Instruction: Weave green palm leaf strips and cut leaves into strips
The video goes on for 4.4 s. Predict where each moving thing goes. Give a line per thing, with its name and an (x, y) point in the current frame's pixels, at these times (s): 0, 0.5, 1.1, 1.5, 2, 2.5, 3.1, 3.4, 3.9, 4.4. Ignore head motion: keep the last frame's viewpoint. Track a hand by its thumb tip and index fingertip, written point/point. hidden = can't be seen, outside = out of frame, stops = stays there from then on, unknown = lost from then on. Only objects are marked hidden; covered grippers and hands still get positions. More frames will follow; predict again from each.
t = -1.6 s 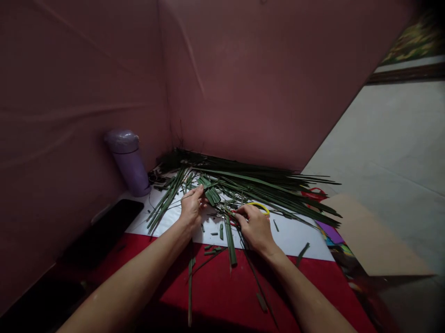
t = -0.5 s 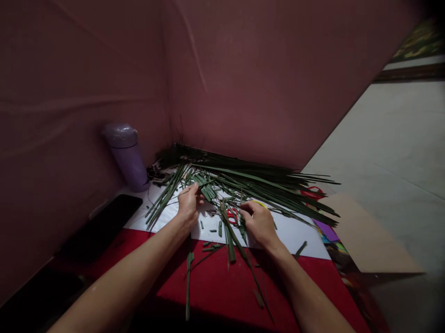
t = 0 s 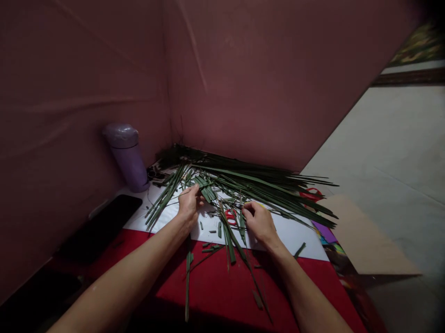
small woven palm leaf piece: (207, 191) (204, 189) (199, 187) stops
long tapered palm leaf strip: hidden hidden hidden hidden (246, 180) (222, 193) (225, 205) (223, 208) (227, 211) (225, 215)
right hand: (245, 210)/(241, 210) (248, 209)/(246, 212) (254, 203)/(251, 205) (258, 193)/(254, 193) (254, 187)/(253, 187) (230, 203)/(232, 202) (225, 205)/(227, 209) (221, 210)/(226, 215) (230, 209)/(229, 218) (225, 213)/(225, 220)

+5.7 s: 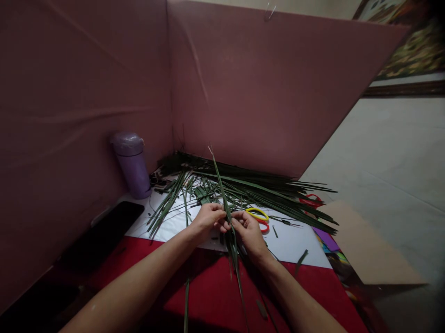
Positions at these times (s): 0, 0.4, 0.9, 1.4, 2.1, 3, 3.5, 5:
long tapered palm leaf strip: (229, 217) (229, 220) (230, 222) (230, 221) (229, 221) (226, 221) (228, 222) (211, 199)
left hand: (229, 215)/(229, 215) (230, 213)/(228, 215) (226, 218)/(225, 219) (227, 215)/(227, 216) (227, 215)/(225, 214) (226, 214)/(223, 209) (231, 209)/(224, 211) (212, 189)/(206, 197)
right hand: (231, 216)/(231, 217) (228, 218)/(229, 219) (229, 224)/(226, 221) (233, 215)/(233, 224) (230, 222)/(231, 227) (228, 223)/(230, 219) (231, 220)/(232, 223) (226, 227)/(229, 230)

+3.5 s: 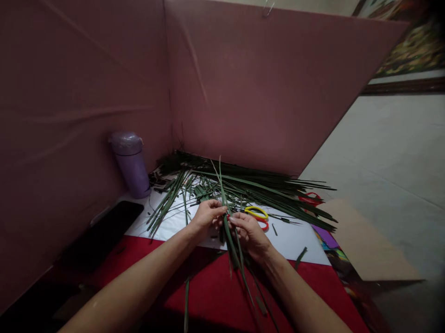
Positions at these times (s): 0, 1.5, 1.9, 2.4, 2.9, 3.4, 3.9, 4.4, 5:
long tapered palm leaf strip: (227, 220) (210, 197) (223, 192) (214, 191) (223, 199) (222, 204) (224, 207) (223, 212) (229, 208)
left hand: (230, 207)/(224, 209) (211, 187)/(205, 196) (231, 208)/(227, 212) (221, 195)/(217, 200) (232, 214)/(230, 210) (224, 213)/(227, 209) (226, 210)/(228, 207) (225, 201)/(225, 203) (232, 209)/(229, 214)
right hand: (231, 219)/(231, 221) (226, 226)/(228, 228) (231, 217)/(230, 222) (228, 226)/(228, 222) (229, 221)/(232, 222) (227, 223)/(228, 223) (226, 225)/(228, 222) (224, 225)/(224, 225) (228, 220)/(225, 221)

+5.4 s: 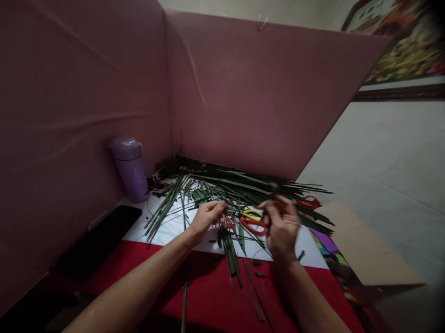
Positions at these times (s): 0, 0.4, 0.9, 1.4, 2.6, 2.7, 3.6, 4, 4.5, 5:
long tapered palm leaf strip: (274, 190) (400, 227) hidden hidden hidden hidden hidden hidden hidden hidden
short narrow palm leaf strip: hidden hidden hidden hidden (228, 213) (228, 214) (232, 195) hidden hidden hidden
left hand: (225, 203)/(230, 211) (227, 204)/(230, 212) (231, 210)/(232, 219) (230, 210)/(230, 219) (232, 216)/(228, 226) (232, 217)/(228, 226) (234, 219)/(232, 225) (231, 220)/(231, 224) (227, 198)/(228, 200) (216, 177)/(222, 167)
right hand: (271, 203)/(274, 200) (350, 201)/(349, 197) (242, 197)/(238, 198) (229, 191)/(228, 191) (227, 210)/(229, 215) (226, 211)/(228, 217) (240, 198)/(236, 195) (246, 192)/(241, 187) (249, 192)/(246, 183) (249, 190)/(245, 181)

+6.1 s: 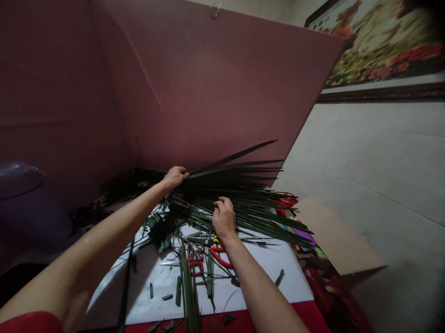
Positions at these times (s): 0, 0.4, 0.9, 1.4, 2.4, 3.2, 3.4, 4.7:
fan-shaped palm frond: (226, 180) (228, 174) (233, 168) (237, 165) (225, 189) (227, 201) (228, 201) (241, 213)
left hand: (189, 175)/(188, 178) (192, 166)/(189, 170) (196, 160)/(192, 164) (198, 156)/(195, 160) (189, 173)/(188, 175) (193, 194)/(197, 192) (195, 196)/(199, 193) unknown
right hand: (218, 208)/(212, 204) (218, 208)/(212, 205) (218, 208)/(213, 204) (218, 209)/(214, 203) (218, 208)/(212, 205) (224, 205)/(219, 198) (221, 207)/(216, 198) (219, 207)/(213, 202)

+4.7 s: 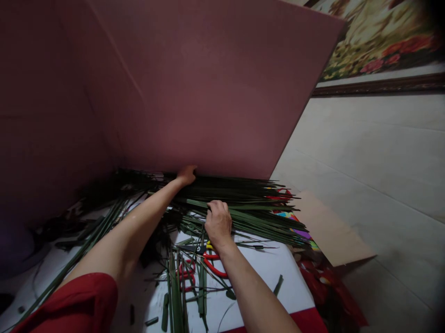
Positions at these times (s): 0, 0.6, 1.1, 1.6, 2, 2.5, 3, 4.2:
dark folded palm frond: hidden (223, 178) (220, 177) (226, 190) stops
long pointed palm leaflet: hidden hidden hidden hidden hidden (238, 177) (242, 174) (246, 184)
right hand: (211, 210)/(205, 205) (211, 210)/(206, 205) (211, 211)/(206, 205) (211, 210)/(206, 205) (211, 210)/(206, 205) (211, 210)/(206, 205) (216, 208)/(210, 201) (215, 208)/(213, 197)

